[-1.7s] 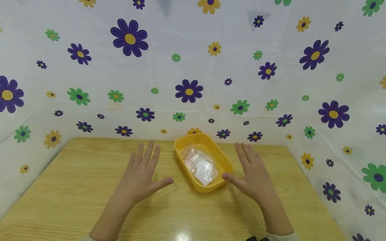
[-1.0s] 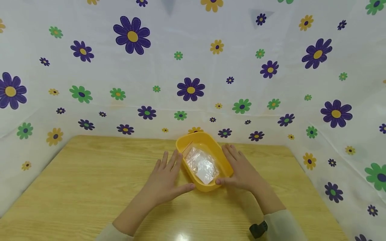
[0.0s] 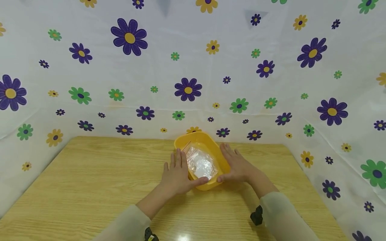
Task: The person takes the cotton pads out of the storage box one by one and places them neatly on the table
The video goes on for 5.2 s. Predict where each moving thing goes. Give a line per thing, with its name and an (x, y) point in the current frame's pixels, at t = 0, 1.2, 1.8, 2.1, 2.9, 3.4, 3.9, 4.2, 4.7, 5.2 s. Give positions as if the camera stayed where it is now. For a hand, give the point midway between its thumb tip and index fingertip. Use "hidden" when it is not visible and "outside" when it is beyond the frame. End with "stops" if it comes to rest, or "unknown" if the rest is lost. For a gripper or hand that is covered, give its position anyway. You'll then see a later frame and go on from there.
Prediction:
yellow plastic storage box: (202, 161) (199, 162) (194, 163) (190, 164) (181, 165) (173, 165) (168, 165) (166, 166) stops
right hand: (211, 158) (206, 161) (200, 163) (197, 164) (187, 166) (181, 166) (175, 167) (172, 168) (171, 170) unknown

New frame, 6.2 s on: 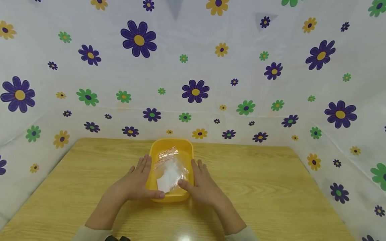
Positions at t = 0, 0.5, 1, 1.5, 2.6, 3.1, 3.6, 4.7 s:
clear zip bag with cotton pad: (171, 173) (171, 173) (171, 173) (171, 173) (171, 173) (171, 173) (171, 173) (162, 174)
right hand: (180, 166) (183, 156) (187, 154) (183, 157) (176, 156) (180, 153) (176, 155) (170, 159)

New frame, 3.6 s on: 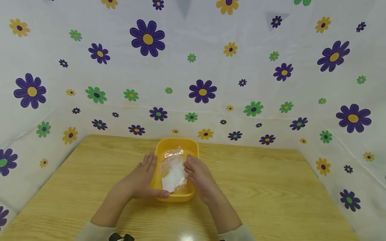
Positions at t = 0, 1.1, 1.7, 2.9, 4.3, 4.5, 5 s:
clear zip bag with cotton pad: (175, 173) (173, 173) (172, 171) (184, 164) (214, 158) stops
right hand: (181, 155) (175, 158) (164, 168) (185, 156) (211, 150) (211, 150) (214, 150)

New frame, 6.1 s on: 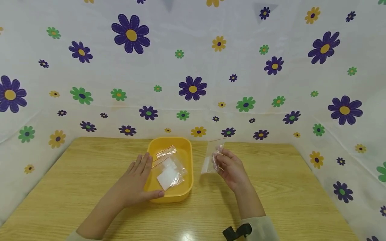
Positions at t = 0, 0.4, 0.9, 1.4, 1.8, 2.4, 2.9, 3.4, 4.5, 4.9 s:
clear zip bag with cotton pad: (213, 157) (215, 157) (213, 159) (210, 160) (209, 163) (208, 167) (203, 171) (203, 172) (202, 172) (199, 177)
right hand: (209, 150) (210, 150) (208, 151) (207, 153) (205, 156) (206, 159) (205, 163) (205, 165) (207, 164) (208, 164)

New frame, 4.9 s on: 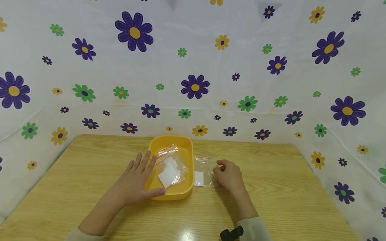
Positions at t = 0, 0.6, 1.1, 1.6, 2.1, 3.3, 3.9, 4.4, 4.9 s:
clear zip bag with cotton pad: (171, 169) (171, 169) (171, 169) (171, 169) (171, 169) (165, 172) (169, 169) (179, 163) (190, 161)
right hand: (209, 163) (197, 157) (182, 154) (173, 154) (165, 156) (161, 162) (165, 159) (181, 153) (190, 150)

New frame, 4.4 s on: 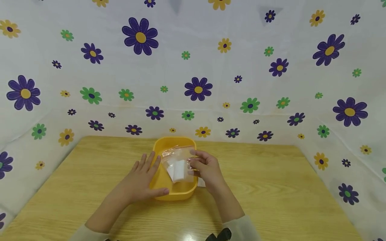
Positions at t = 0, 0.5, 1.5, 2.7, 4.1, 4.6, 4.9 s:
clear zip bag with cotton pad: (183, 164) (193, 161) (217, 154) (230, 154) (232, 161) stops
right hand: (185, 154) (194, 151) (216, 145) (228, 144) (228, 150) (228, 152) (228, 153)

